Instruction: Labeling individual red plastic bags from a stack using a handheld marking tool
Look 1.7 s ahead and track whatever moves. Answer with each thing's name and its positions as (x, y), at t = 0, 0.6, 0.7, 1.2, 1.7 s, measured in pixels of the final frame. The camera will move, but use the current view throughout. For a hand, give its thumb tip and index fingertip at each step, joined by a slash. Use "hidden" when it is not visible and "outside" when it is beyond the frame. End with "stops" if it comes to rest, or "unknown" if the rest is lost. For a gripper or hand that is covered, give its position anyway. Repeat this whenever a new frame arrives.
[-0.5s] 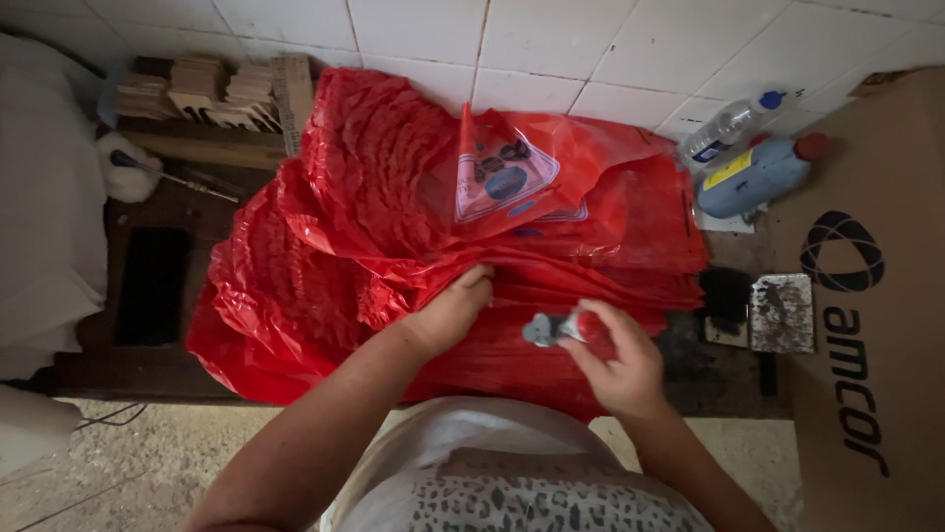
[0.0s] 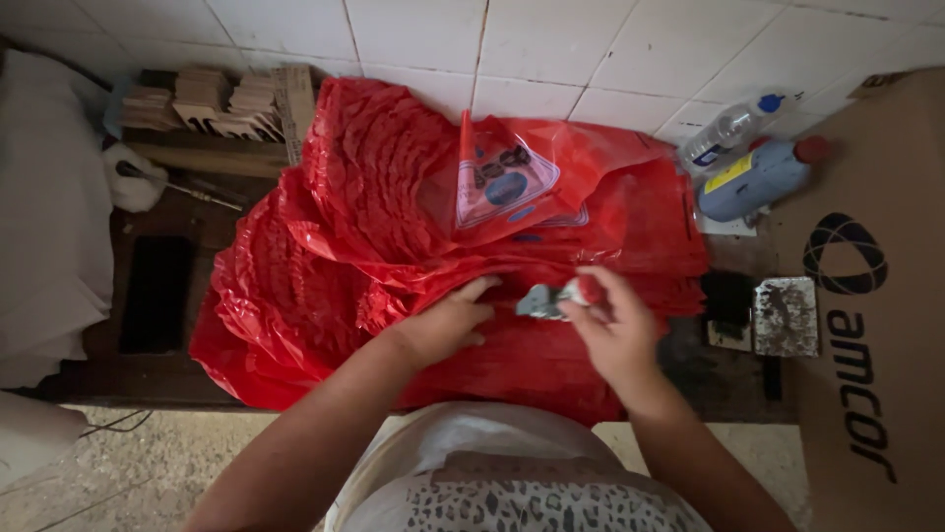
marking tool with red cap and grey tip: (560, 297) (565, 333) (545, 328) (581, 290) (546, 330)
left hand: (491, 338)/(508, 310) (487, 310)/(499, 295) (473, 300)/(475, 293) (492, 308)/(492, 270) (480, 314)/(499, 305)
right hand: (561, 308)/(582, 272) (565, 346)/(583, 309) (540, 340)/(560, 304) (587, 302)/(610, 265) (542, 341)/(562, 302)

